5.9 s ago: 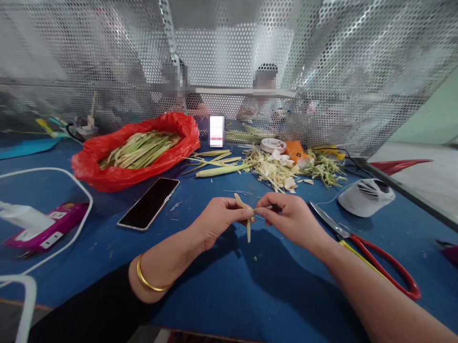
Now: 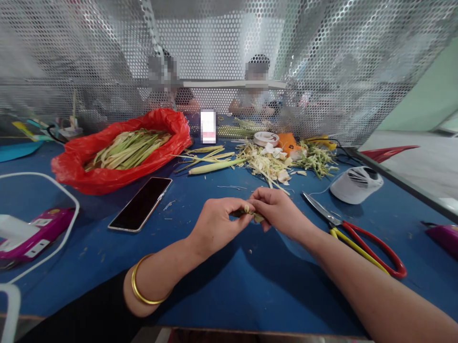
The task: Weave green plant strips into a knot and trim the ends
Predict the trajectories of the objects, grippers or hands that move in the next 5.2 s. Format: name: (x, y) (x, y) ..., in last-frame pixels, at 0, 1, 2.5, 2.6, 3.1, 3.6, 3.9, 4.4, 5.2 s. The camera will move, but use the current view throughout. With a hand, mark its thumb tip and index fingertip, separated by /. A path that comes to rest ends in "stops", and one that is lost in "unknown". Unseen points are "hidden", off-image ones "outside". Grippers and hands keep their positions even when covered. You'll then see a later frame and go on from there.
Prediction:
woven green plant strip knot: (250, 212) (244, 214) (245, 210) (244, 210) (232, 197) (233, 200) (233, 202) (247, 220) (238, 200)
short piece of white thread: hidden hidden hidden hidden (252, 210) (248, 222) (249, 217) (250, 210) (260, 221)
left hand: (249, 214)/(258, 215) (252, 217)/(251, 215) (250, 218)/(249, 214) (250, 217)/(250, 211) (240, 196)/(238, 195) (241, 197)/(239, 197) (242, 202)/(241, 200) (254, 219)/(254, 222) (246, 202)/(245, 201)
right hand: (248, 202)/(251, 209) (250, 202)/(249, 206) (250, 200)/(250, 207) (250, 201)/(251, 208) (246, 200)/(250, 209) (244, 207)/(241, 216) (243, 210)/(243, 221) (250, 199)/(254, 207) (247, 207)/(252, 213)

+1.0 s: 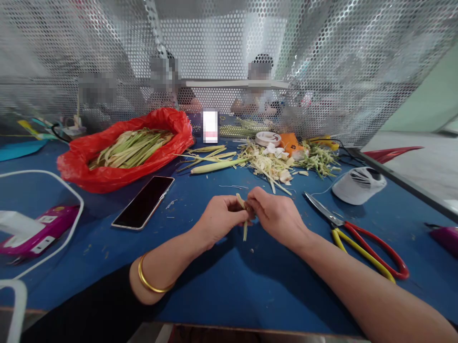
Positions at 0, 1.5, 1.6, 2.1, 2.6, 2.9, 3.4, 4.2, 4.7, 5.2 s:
woven green plant strip knot: (245, 213) (247, 209) (246, 209) (234, 196) (235, 199) (235, 201) (248, 219) (239, 199) (234, 200) (245, 213)
short piece of white thread: hidden hidden hidden (254, 209) (249, 221) (250, 216) (251, 209) (261, 220) (256, 213) (250, 205)
left hand: (253, 216)/(253, 214) (252, 217)/(251, 213) (252, 216)/(252, 210) (242, 195)/(240, 194) (243, 196)/(241, 196) (244, 201)/(242, 199) (256, 218)/(256, 221) (248, 201)/(247, 200) (243, 198)/(242, 197) (252, 215)/(250, 213)
right hand: (252, 202)/(250, 205) (252, 200)/(252, 206) (251, 200)/(253, 207) (247, 200)/(251, 208) (245, 206)/(243, 215) (245, 209)/(244, 220) (252, 198)/(256, 206) (249, 206)/(253, 212) (244, 213)/(243, 225) (253, 196)/(256, 205)

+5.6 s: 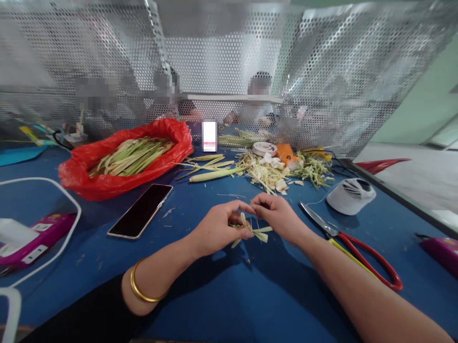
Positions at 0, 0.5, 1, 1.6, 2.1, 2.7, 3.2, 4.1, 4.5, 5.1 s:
woven green plant strip knot: (248, 231) (220, 201) (226, 210) (230, 213) (230, 206) (244, 227) (233, 214) (229, 210) (239, 218) (248, 225)
short piece of white thread: (253, 218) (235, 208) (231, 217) hidden hidden (251, 219) (248, 218) (242, 216) stops
left hand: (253, 234)/(253, 220) (231, 198)/(230, 197) (236, 209)/(237, 208) (239, 208)/(241, 209) (240, 207)/(235, 205) (252, 232)/(251, 218) (244, 214)/(240, 210) (240, 206)/(237, 206) (244, 209)/(249, 216) (253, 221)/(249, 222)
right hand: (250, 207)/(253, 214) (245, 215)/(248, 224) (239, 222)/(238, 231) (246, 207)/(243, 216) (243, 217)/(237, 226) (252, 211)/(253, 217) (248, 217)/(249, 224) (243, 205)/(245, 212) (242, 207)/(246, 215) (243, 208)/(254, 219)

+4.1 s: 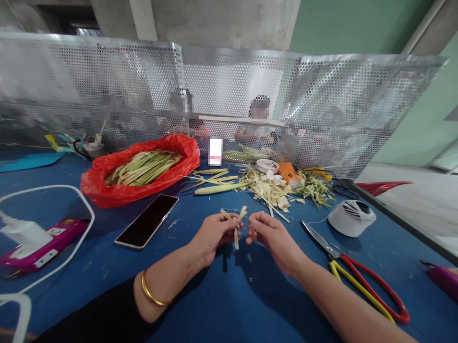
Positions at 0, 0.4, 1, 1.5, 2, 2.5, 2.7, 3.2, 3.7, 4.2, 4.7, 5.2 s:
woven green plant strip knot: (235, 224) (247, 232) (256, 239) (251, 249) (255, 258) stops
short piece of white thread: (247, 231) (247, 231) (247, 233) (247, 233) hidden hidden hidden (251, 241) (250, 236) (251, 234) (251, 241) (249, 240)
left hand: (245, 221)/(242, 221) (248, 224)/(254, 231) (257, 237)/(253, 237) (244, 236)/(245, 239) (248, 252)/(249, 256) (250, 241)/(249, 244) (253, 236)/(249, 239) (251, 236)/(248, 240) (248, 243)/(252, 247) (254, 240)/(251, 243) (252, 237)/(250, 242) (251, 235)/(250, 242)
right hand: (248, 220)/(249, 227) (247, 222)/(251, 230) (248, 223)/(258, 235) (247, 234)/(252, 243) (249, 238)/(251, 247) (250, 238)/(252, 247) (248, 237)/(252, 245) (260, 244)/(257, 245) (248, 228)/(255, 239) (251, 228)/(250, 229) (251, 240)/(255, 244) (249, 239)/(253, 240)

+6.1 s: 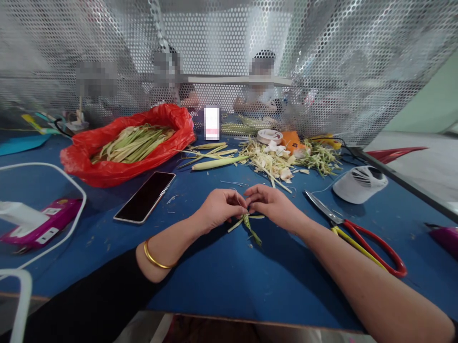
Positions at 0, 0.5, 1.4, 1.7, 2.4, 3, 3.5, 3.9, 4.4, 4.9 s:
left hand: (250, 212)/(246, 209) (239, 206)/(245, 207) (241, 207)/(247, 208) (240, 210)/(241, 214) (239, 207)/(237, 212) (246, 198)/(243, 202) (244, 204)/(241, 208) (243, 200)/(243, 204) (245, 206)/(243, 214) (245, 209)/(245, 212)
right hand: (251, 207)/(246, 196) (251, 210)/(243, 205) (253, 210)/(249, 210) (266, 212)/(260, 214) (252, 206)/(252, 205) (249, 208)/(250, 206) (249, 208)/(250, 209) (245, 206)/(247, 208) (242, 203)/(244, 207) (247, 202)/(246, 205)

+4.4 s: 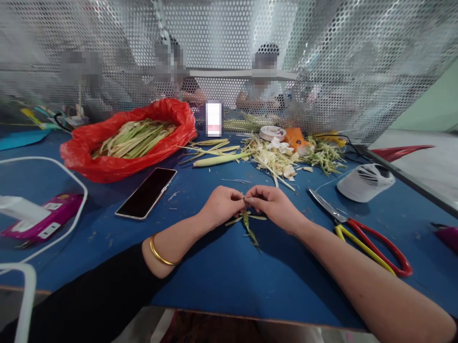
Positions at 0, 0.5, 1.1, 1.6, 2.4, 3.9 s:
woven green plant strip knot: (246, 221) (248, 222) (249, 224) (250, 222) (247, 216) (237, 215)
left hand: (247, 204)/(245, 211) (247, 206)/(247, 210) (250, 209)/(248, 213) (252, 206)/(249, 210) (245, 199)/(245, 201) (242, 203)/(240, 206)
right hand: (245, 200)/(247, 204) (249, 199)/(248, 202) (250, 199)/(249, 203) (247, 201)/(249, 203) (249, 198)/(251, 201) (252, 208)/(241, 201)

